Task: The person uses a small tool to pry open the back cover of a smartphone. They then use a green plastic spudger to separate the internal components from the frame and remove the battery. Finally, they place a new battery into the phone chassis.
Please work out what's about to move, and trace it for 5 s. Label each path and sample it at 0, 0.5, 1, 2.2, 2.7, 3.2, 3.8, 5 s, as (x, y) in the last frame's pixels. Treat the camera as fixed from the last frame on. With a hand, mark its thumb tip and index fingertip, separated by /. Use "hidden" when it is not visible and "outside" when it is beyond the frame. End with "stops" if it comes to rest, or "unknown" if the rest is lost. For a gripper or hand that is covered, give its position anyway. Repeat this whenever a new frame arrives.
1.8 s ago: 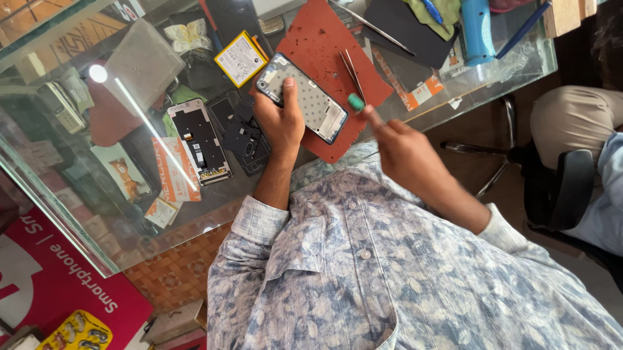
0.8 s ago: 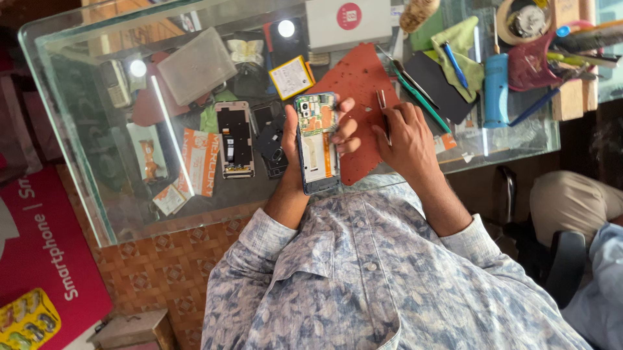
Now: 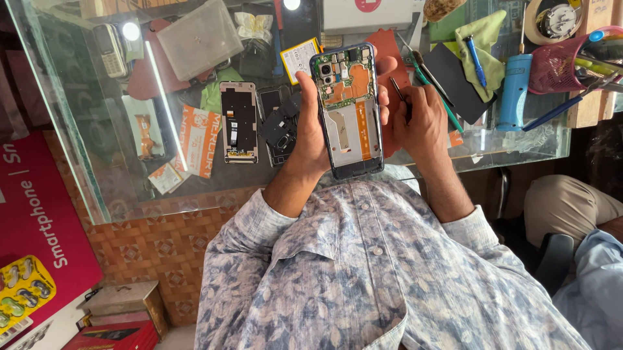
blue smartphone chassis: (349, 111) (353, 116) (352, 108) (363, 106) (351, 103) (342, 100) (349, 102) (349, 102)
left hand: (294, 72)/(372, 59) (297, 77)/(377, 72) (295, 74)/(377, 65) (324, 93)/(385, 81) (298, 79)/(377, 68) (280, 90)/(355, 62) (298, 100)/(365, 68) (307, 97)/(357, 75)
right hand: (402, 104)/(405, 94) (402, 103)/(407, 92) (405, 102)/(410, 92) (390, 140)/(393, 136) (396, 145)/(398, 139) (390, 136)/(398, 129) (387, 134)/(394, 129) (385, 129)/(391, 126)

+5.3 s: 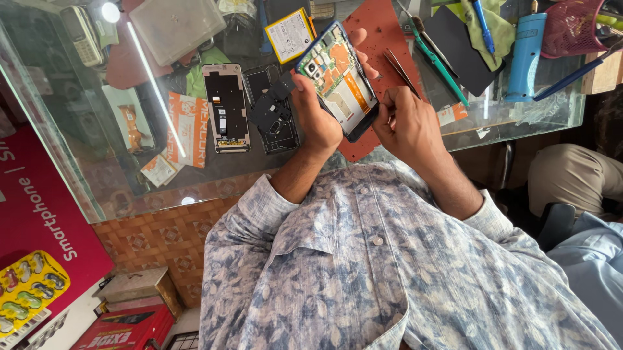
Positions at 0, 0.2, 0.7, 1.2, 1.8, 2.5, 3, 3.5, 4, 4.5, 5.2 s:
blue smartphone chassis: (338, 83) (332, 81) (330, 81) (329, 79) (318, 71) (330, 77) (328, 78) (310, 71) (329, 76) (329, 77) (337, 78)
left hand: (292, 79)/(346, 53) (279, 81)/(337, 40) (269, 69)/(332, 35) (270, 71)/(330, 34) (261, 75)/(306, 22) (277, 80)/(335, 41) (269, 80)/(325, 35) (247, 72)/(295, 22) (272, 81)/(329, 37) (271, 70)/(330, 32) (287, 69)/(343, 38)
right hand: (380, 111)/(391, 106) (384, 110)/(389, 105) (392, 116)/(392, 112) (392, 121)/(391, 119) (372, 148)/(376, 144) (378, 108)/(387, 104) (383, 121)/(388, 120) (397, 110)/(404, 122) (372, 112)/(378, 109) (382, 111)/(388, 103) (380, 112)/(377, 109)

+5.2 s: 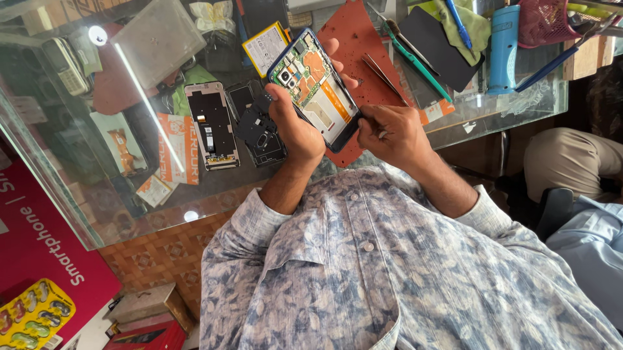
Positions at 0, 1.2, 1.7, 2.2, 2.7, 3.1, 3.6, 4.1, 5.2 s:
blue smartphone chassis: (314, 90) (313, 90) (314, 93) (313, 98) (341, 86) (334, 88) (329, 92) (328, 92) (337, 88)
left hand: (263, 87)/(317, 50) (258, 85)/(313, 46) (260, 86)/(314, 48) (262, 85)/(310, 46) (305, 69)/(316, 62) (301, 67)/(299, 53) (300, 64)/(293, 65) (283, 66)/(290, 67) (297, 74)/(309, 77)
right hand: (363, 118)/(360, 115) (365, 125)/(364, 119) (366, 117)/(363, 126) (381, 103)/(378, 100) (371, 118)/(369, 116) (366, 118)/(370, 115) (360, 126)/(363, 120) (366, 116)/(364, 118) (373, 111)/(368, 115)

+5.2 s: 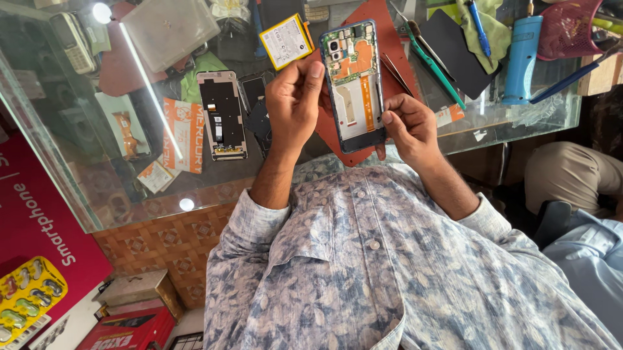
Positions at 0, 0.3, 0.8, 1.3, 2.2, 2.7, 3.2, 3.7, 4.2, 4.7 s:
blue smartphone chassis: (354, 87) (332, 84) (292, 114) (271, 109) (352, 94) (379, 109) (381, 111) (383, 110) (379, 113) (327, 128)
yellow-edged phone battery: (286, 42) (286, 42) (286, 42) (288, 44) (356, 115) (369, 135) (372, 139) (373, 137) (376, 139) hidden
left hand: (317, 69)/(328, 73) (329, 90)/(324, 65) (292, 121)/(280, 97) (260, 124)/(248, 86) (354, 122)/(334, 73) (368, 140)/(361, 91) (373, 142)/(364, 88) (374, 142)/(365, 89) (374, 144)/(362, 88) (324, 107)/(357, 112)
right hand: (388, 113)/(382, 117) (386, 100)/(381, 100) (366, 76)/(371, 42) (304, 45)/(298, 28) (368, 115)/(384, 73) (376, 113)/(380, 85) (377, 116)/(383, 86) (379, 114)/(386, 85) (390, 114)/(381, 81) (438, 88)/(399, 77)

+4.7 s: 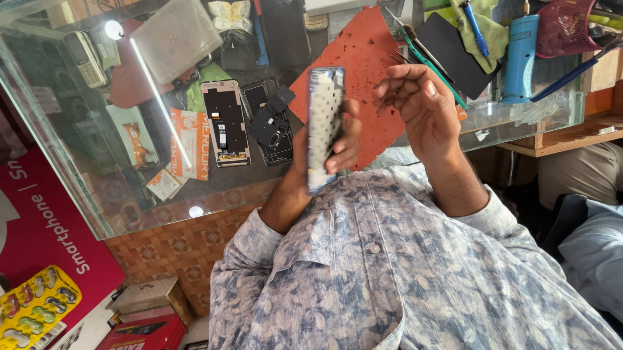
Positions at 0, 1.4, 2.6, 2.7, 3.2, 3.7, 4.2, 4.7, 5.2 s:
blue smartphone chassis: (324, 128) (377, 122) (395, 135) (397, 136) (396, 138) (395, 139) (388, 137) (387, 136) (378, 127)
yellow-edged phone battery: hidden (373, 145) (392, 163) (393, 165) (393, 167) (393, 170) (394, 160) (389, 156) (385, 153)
left hand: (320, 108)/(353, 111) (374, 146)/(370, 104) (372, 156)/(377, 118) (370, 157)/(378, 119) (370, 164)/(378, 121) (378, 173)/(379, 129) (395, 180)/(380, 120) (396, 175)/(378, 117) (377, 145)/(365, 101)
right hand: (432, 84)/(394, 74) (391, 117)/(381, 94) (419, 123)/(411, 102) (423, 128)/(416, 107) (421, 128)/(412, 102) (419, 128)/(404, 104) (404, 120)/(378, 96) (395, 119)/(369, 96) (394, 110)/(370, 91)

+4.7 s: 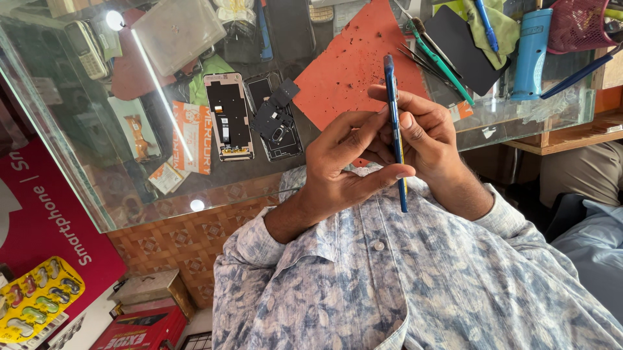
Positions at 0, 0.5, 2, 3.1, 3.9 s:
blue smartphone chassis: (396, 132) (388, 123) (399, 124) (392, 124) (362, 89)
yellow-edged phone battery: (398, 153) (394, 149) (395, 156) (390, 154) (364, 108)
left hand: (406, 172)/(389, 112) (386, 141)/(375, 95) (359, 134)/(369, 107) (355, 130)/(364, 107) (346, 95)/(341, 74)
right hand: (405, 115)/(378, 90) (404, 105)/(379, 85) (431, 129)/(423, 104) (428, 143)/(418, 107) (378, 91)/(374, 72)

